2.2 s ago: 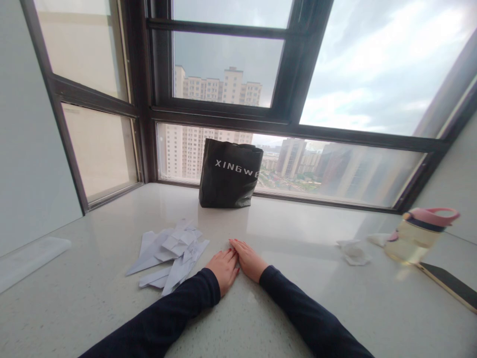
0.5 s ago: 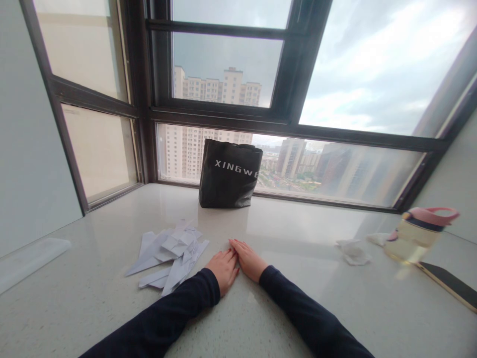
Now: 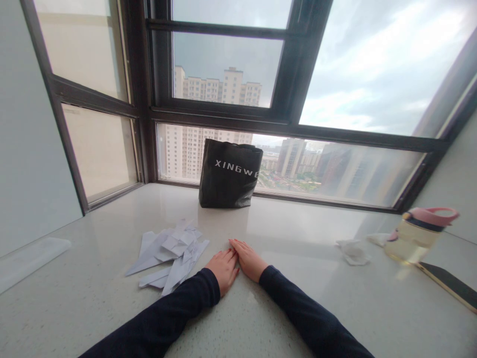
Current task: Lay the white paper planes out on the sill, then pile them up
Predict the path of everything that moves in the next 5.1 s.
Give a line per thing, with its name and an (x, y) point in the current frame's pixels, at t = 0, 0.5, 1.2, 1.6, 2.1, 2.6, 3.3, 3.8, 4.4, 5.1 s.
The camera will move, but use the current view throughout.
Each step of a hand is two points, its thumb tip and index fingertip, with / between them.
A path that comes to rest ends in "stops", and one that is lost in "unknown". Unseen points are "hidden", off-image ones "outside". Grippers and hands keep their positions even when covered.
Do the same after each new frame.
pile of white folded papers: (172, 256) (172, 256) (172, 256) (172, 256) (172, 256) (172, 256) (172, 256) (172, 256) (186, 252) (211, 259)
left hand: (238, 270)/(239, 254) (238, 270)/(240, 254) (239, 270)/(239, 255) (238, 269)/(239, 255) (238, 270)/(239, 255) (238, 270)/(239, 255) (238, 270)/(239, 254) (236, 260)/(239, 252) (201, 239)/(193, 232) (198, 241)/(198, 236)
right hand: (240, 257)/(228, 244) (240, 257)/(228, 244) (240, 257)/(229, 244) (240, 258)/(228, 244) (240, 257)/(229, 244) (240, 258)/(228, 244) (240, 257)/(228, 244) (240, 258)/(228, 244) (242, 257)/(230, 239) (234, 248)/(231, 242)

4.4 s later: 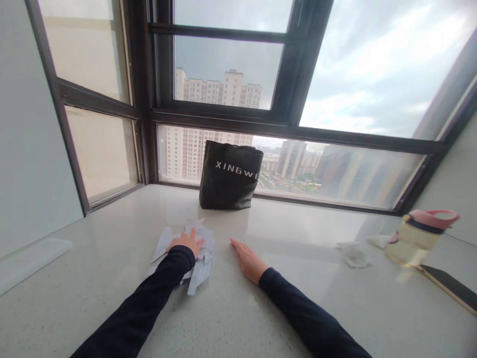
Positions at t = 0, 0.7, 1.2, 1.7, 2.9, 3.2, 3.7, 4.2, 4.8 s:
pile of white folded papers: (186, 254) (211, 261) (215, 265) (215, 265) (215, 265) (215, 265) (215, 265) (215, 265) (217, 260)
white paper plane: hidden hidden (201, 218) (231, 239) (238, 235) (237, 236) (236, 238) (241, 234) (256, 230)
white paper plane: hidden hidden hidden (190, 238) (216, 221) (218, 222) (231, 228) (236, 227) (253, 223)
left hand: (201, 240)/(193, 233) (199, 242)/(198, 237) (198, 216)/(195, 217) (228, 239)/(226, 239) (208, 219)/(214, 223) (217, 230)/(212, 218) (231, 251)/(233, 238) unknown
right hand: (242, 258)/(230, 241) (234, 249)/(231, 243) (237, 242)/(232, 243) (229, 250)/(228, 248) (242, 237)/(243, 241) (244, 237)/(244, 242) (241, 238)/(243, 243) (238, 241)/(242, 229) (248, 234)/(250, 240)

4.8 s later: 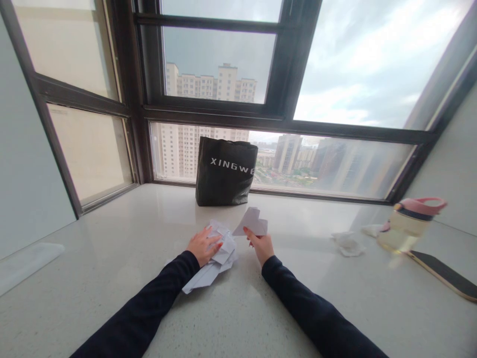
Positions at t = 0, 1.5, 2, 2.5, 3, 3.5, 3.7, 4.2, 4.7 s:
white paper plane: (252, 225) (247, 227) (246, 227) (249, 226) (240, 231) (240, 230) (240, 229) (239, 226) (232, 235)
white paper plane: (249, 218) (245, 220) (243, 220) (249, 220) (237, 226) (236, 225) (236, 225) (233, 224) (227, 234)
white paper plane: hidden (211, 204) (223, 211) (235, 225) (224, 225) (226, 227) (231, 228) (229, 227) (222, 238)
left hand: (220, 244)/(221, 237) (207, 227)/(210, 215) (215, 237)/(221, 223) (229, 244)/(231, 241) (226, 236)/(225, 230) (225, 234)/(227, 230) (229, 240)/(232, 234) (229, 239)/(230, 232) (215, 226)/(236, 244)
right hand: (245, 230)/(246, 235) (240, 232)/(241, 238) (239, 233)/(238, 231) (245, 229)/(243, 227) (233, 239)/(231, 237) unknown

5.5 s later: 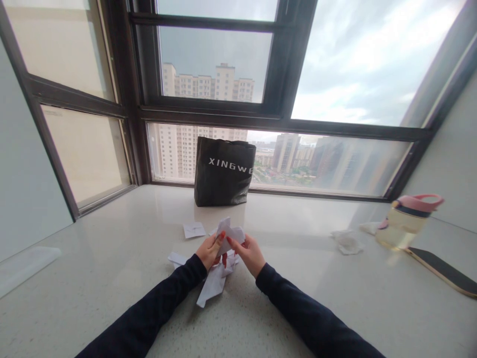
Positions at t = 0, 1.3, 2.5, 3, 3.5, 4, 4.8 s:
white paper plane: (231, 237) (264, 226) stops
white paper plane: (227, 234) (265, 224) hidden (266, 222) stops
white paper plane: (224, 235) (263, 228) hidden (267, 227) stops
rectangular folded white paper: hidden hidden (206, 231) (227, 242) (228, 235) (225, 238) (269, 245)
left hand: (225, 232)/(232, 241) (214, 228)/(219, 226) (213, 232)/(208, 232) (216, 250)/(229, 237) (227, 244)/(221, 225) (231, 249)/(226, 228) (192, 237)/(193, 225)
right hand: (230, 239)/(232, 243) (271, 229)/(273, 231) (256, 218)/(255, 218) (241, 239)/(243, 227) (238, 241)/(240, 229) (236, 246)/(237, 233) (274, 246)/(272, 245)

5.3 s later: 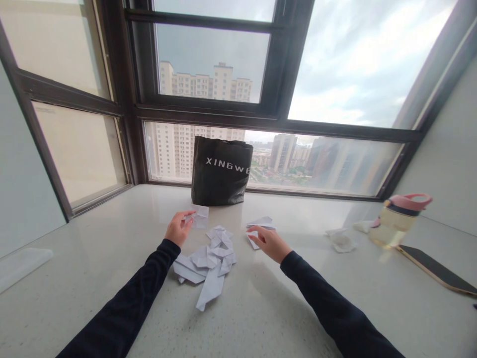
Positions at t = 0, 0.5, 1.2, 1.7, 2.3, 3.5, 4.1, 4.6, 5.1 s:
pile of white folded papers: (211, 262) (211, 262) (211, 262) (211, 262) (211, 262) (211, 262) (211, 262) (217, 261) (218, 275)
square folded white paper: (199, 216) (202, 224) (213, 226) (243, 224) (265, 241) (261, 242) (266, 243) stops
small folded white paper: hidden hidden hidden hidden hidden hidden (235, 244) (238, 249) (251, 245)
left hand: (191, 220)/(194, 214) (201, 224)/(200, 220) (206, 227)/(210, 222) (221, 239)/(226, 226) (201, 233)/(208, 219) (214, 246)/(219, 242) (220, 251)/(224, 243) (226, 261)/(232, 254) (225, 258)/(235, 246)
right hand: (251, 238)/(247, 234) (261, 244)/(251, 240) (264, 238)/(265, 243) (250, 228)/(253, 240) (271, 245)/(279, 251) (255, 232)/(259, 242) (237, 252)/(232, 243) (242, 258)/(233, 241) (260, 241)/(258, 238)

